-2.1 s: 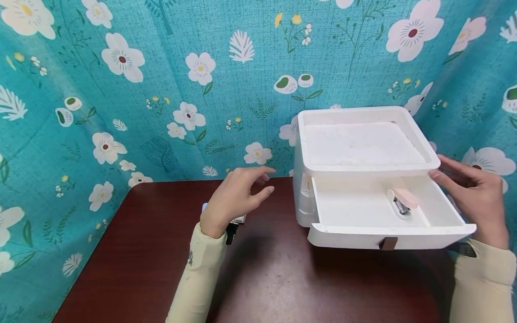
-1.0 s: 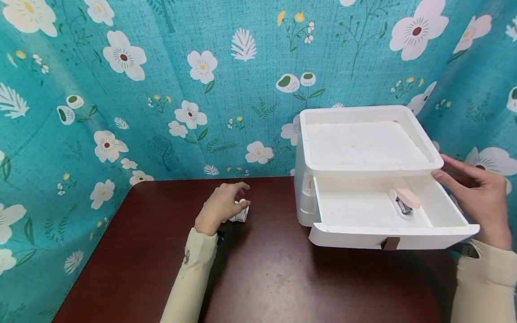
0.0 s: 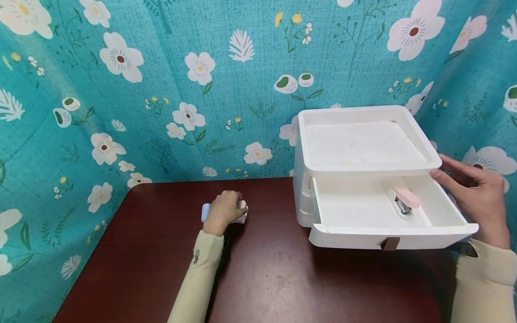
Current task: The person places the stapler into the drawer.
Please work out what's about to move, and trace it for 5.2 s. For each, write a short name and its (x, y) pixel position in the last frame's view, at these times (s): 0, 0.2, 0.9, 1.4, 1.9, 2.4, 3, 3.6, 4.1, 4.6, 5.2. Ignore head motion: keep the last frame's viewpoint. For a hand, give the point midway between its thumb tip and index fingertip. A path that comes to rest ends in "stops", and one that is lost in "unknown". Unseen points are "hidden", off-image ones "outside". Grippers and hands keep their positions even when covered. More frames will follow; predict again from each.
pink stapler: (243, 211) (245, 211) (250, 212) (252, 209) (255, 201) (260, 198) (267, 194) (275, 188) (288, 185) (297, 182) (322, 181)
left hand: (248, 207) (250, 208) (253, 211) (254, 207) (260, 199) (265, 196) (273, 193) (281, 185) (294, 182) (307, 179) (325, 181)

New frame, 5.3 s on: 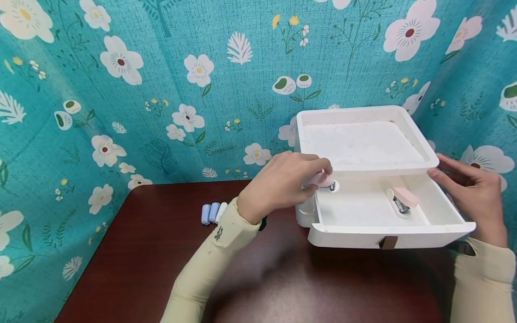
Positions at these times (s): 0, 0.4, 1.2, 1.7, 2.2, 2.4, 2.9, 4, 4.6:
pink stapler: (323, 181) (342, 182) (355, 193) (358, 200) (361, 203) (360, 204) (357, 211) (357, 211) (356, 201)
left hand: (326, 181) (340, 177) (355, 184) (367, 189) (378, 191) (378, 192) (377, 196) (378, 196) (366, 174)

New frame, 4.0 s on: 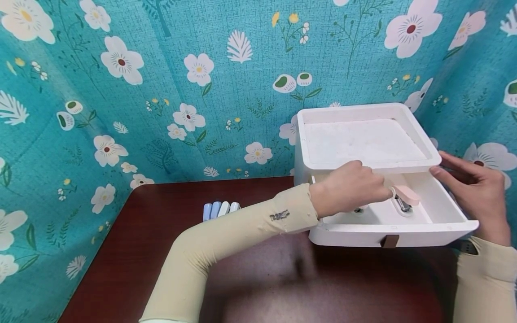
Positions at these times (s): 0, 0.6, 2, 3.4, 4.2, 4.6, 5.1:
pink stapler: (358, 210) (354, 198) stops
left hand: (379, 194) (367, 172) (339, 174) (324, 202) (323, 212) (323, 215) (323, 222)
right hand: (444, 161) (444, 161) (444, 162) (444, 163) (445, 164) (446, 165) (449, 172)

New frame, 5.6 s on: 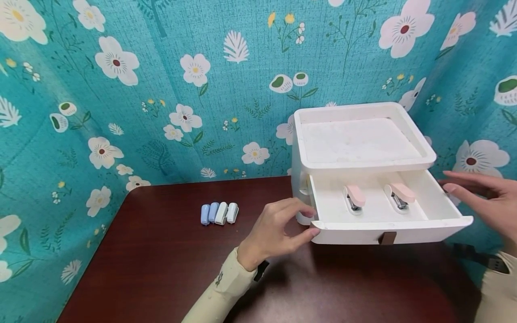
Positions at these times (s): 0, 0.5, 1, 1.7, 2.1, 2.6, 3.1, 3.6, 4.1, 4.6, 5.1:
white drawer with brown tab: (385, 215) (385, 215) (385, 216) (384, 213) (377, 203) (369, 190) (365, 185) stops
left hand: (320, 224) (319, 224) (320, 227) (321, 223) (318, 207) (313, 188) (310, 178) (308, 174) (306, 175) (295, 183) (285, 191)
right hand: (451, 180) (458, 201) (463, 219) (462, 217) (451, 202) (440, 182) (435, 172) (431, 168) (433, 167) (433, 156) (433, 155)

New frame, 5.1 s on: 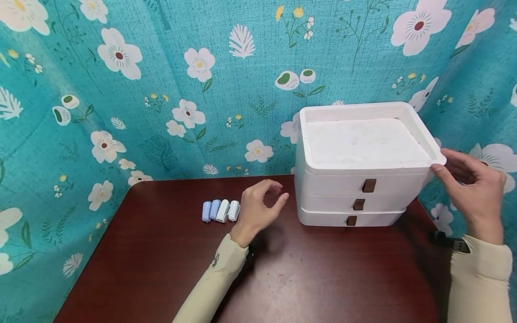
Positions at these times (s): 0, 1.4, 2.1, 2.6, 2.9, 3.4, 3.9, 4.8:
left hand: (289, 191) (252, 201) (242, 202) (240, 205) stops
right hand: (444, 158) (443, 158) (444, 158) (443, 158) (444, 158) (443, 159) (443, 160) (428, 184)

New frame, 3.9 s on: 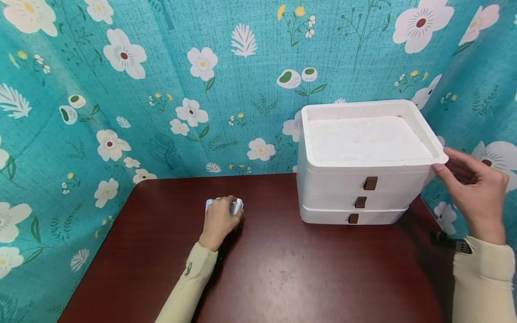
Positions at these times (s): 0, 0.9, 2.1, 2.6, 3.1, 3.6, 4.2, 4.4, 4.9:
white drawer with brown tab: (360, 202) (360, 202) (359, 201) (362, 203) (365, 207) (367, 216) (371, 222) stops
right hand: (446, 158) (431, 182) (366, 209) (371, 214) (376, 230) (381, 244) (385, 255) (385, 256) (381, 252)

